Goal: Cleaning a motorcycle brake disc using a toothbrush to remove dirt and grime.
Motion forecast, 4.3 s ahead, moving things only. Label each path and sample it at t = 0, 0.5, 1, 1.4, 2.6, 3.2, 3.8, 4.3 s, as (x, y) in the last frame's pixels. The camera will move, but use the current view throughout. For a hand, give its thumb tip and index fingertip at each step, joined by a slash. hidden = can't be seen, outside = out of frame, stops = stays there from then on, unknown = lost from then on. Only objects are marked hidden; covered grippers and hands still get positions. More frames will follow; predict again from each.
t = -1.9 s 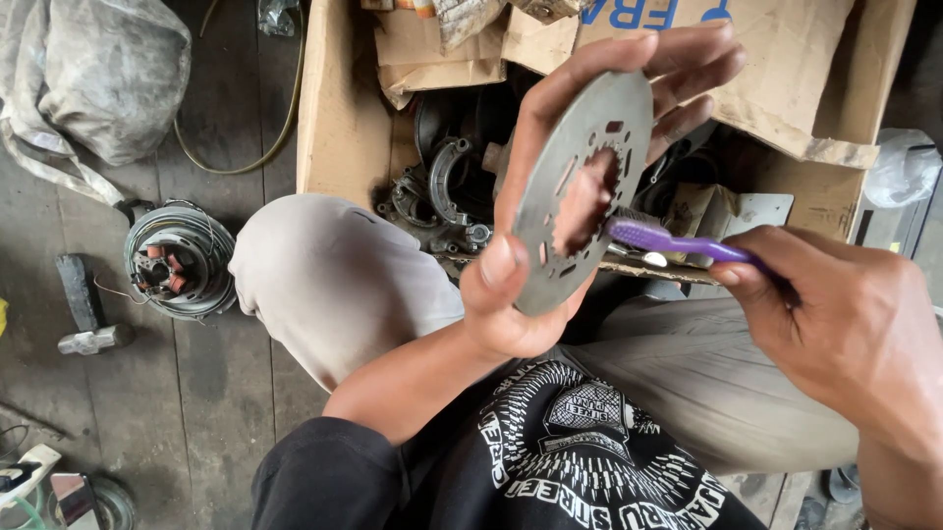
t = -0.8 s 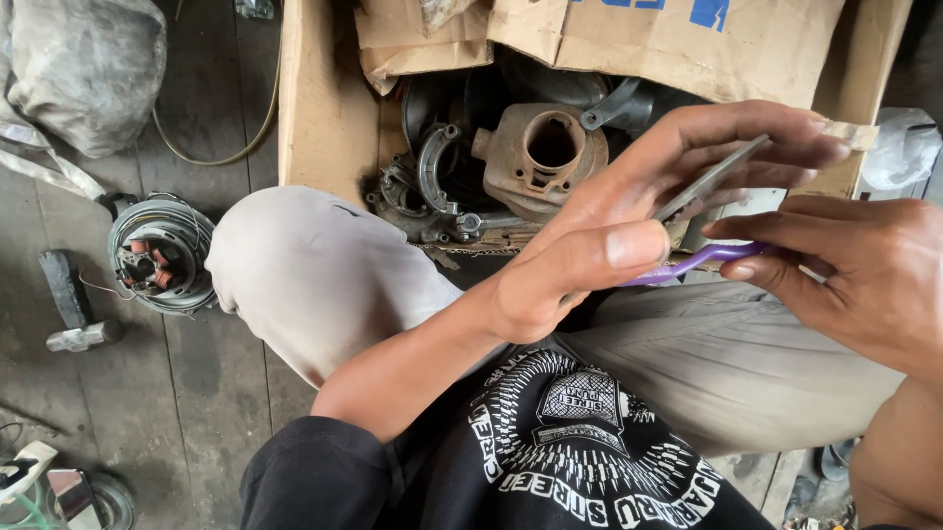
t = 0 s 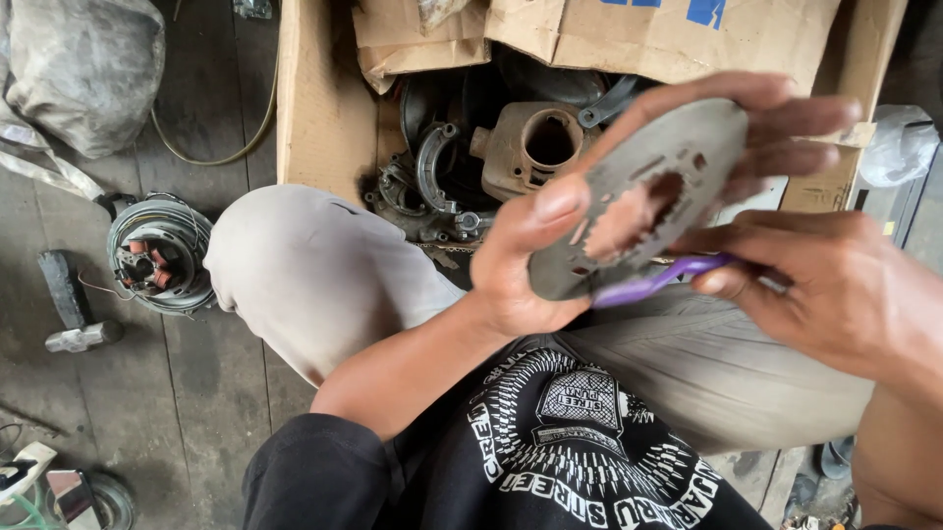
silver slotted metal disc: (637, 203) (618, 179) (585, 170) (577, 150) (556, 148) (567, 145) (567, 142) (565, 151)
purple toothbrush: (681, 268) (789, 187) (638, 293) (661, 263) (628, 265) (656, 218) (662, 243) (682, 182)
left hand: (571, 195)/(670, 171) (521, 160)/(585, 131) (486, 117)/(654, 46) (471, 97)/(635, 25) (453, 91)/outside (472, 70)/outside (472, 65)/outside (470, 72)/outside
right hand: (707, 278)/(698, 257) (785, 222)/(790, 227) (694, 289)/(704, 305) (707, 274)/(734, 295) (697, 276)/(714, 263) (708, 251)/(745, 261) (730, 274)/(743, 282) (738, 212)/(759, 233)

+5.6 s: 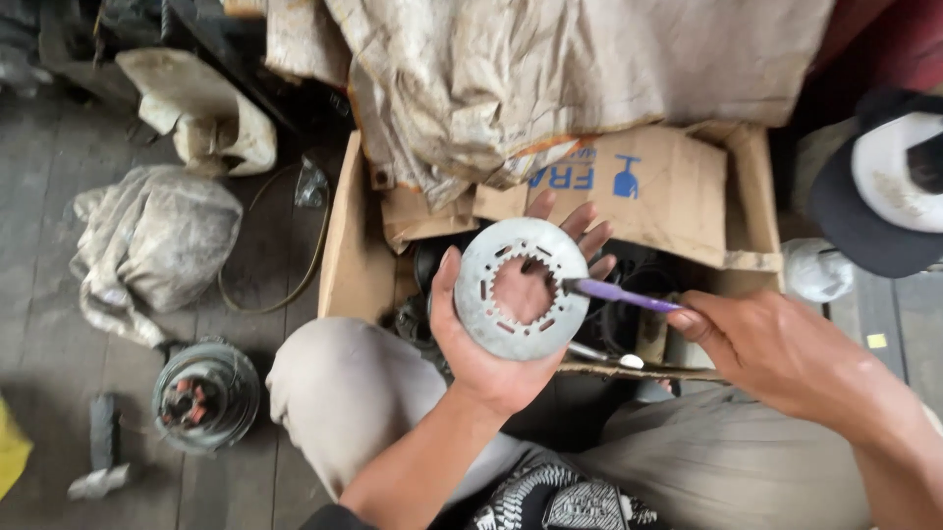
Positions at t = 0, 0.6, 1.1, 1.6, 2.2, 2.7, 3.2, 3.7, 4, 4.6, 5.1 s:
silver slotted metal disc: (522, 289) (521, 292) (560, 317) (539, 306) (539, 306) (545, 307) (544, 308) (545, 310) (540, 304) (501, 285) (497, 278)
purple toothbrush: (631, 297) (648, 298) (659, 285) (653, 293) (654, 300) (659, 289) (656, 291) (651, 298) (642, 281) (615, 310) (620, 313)
left hand: (452, 251)/(548, 196) (451, 261)/(555, 194) (517, 301)/(606, 231) (487, 295)/(583, 202) (483, 287)/(589, 203) (498, 294)/(565, 262) (508, 299)/(575, 244) (531, 312)/(592, 214) (514, 299)/(584, 208) (433, 261)/(542, 184) (427, 258)/(534, 181)
right hand: (683, 339)/(695, 346) (684, 327)/(713, 355) (688, 308)/(705, 347) (688, 317)/(713, 355) (689, 323)/(704, 348) (693, 315)/(708, 354) (687, 315)/(693, 336) (685, 319)/(693, 340) (672, 294)/(682, 297) (650, 332)/(677, 364) (652, 338)/(675, 353)

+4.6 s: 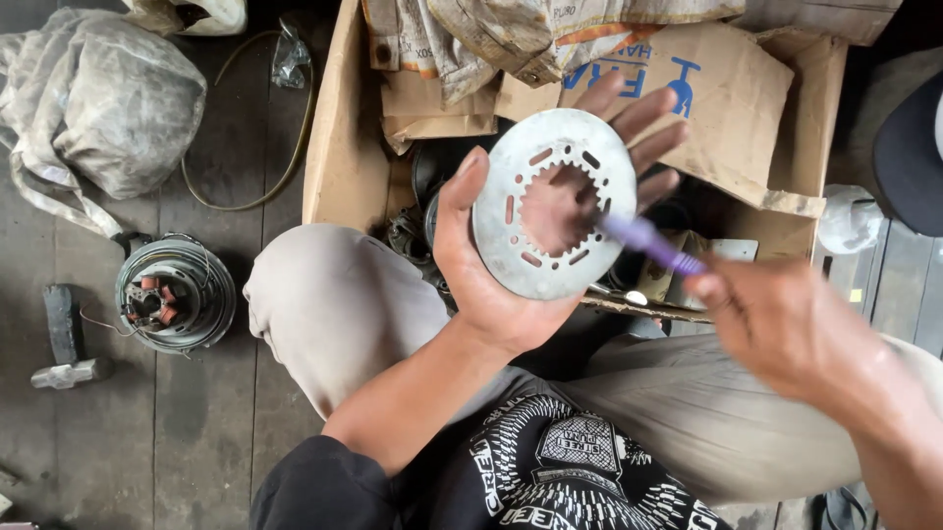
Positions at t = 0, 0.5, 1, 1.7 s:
purple toothbrush: (662, 250) (666, 254) (619, 305) (611, 308)
left hand: (480, 161)/(623, 75) (477, 153)/(616, 68) (476, 156)/(611, 71) (466, 163)/(594, 74)
right hand: (700, 281)/(721, 319) (701, 288)/(721, 307) (691, 313)/(711, 310) (705, 315)/(692, 309)

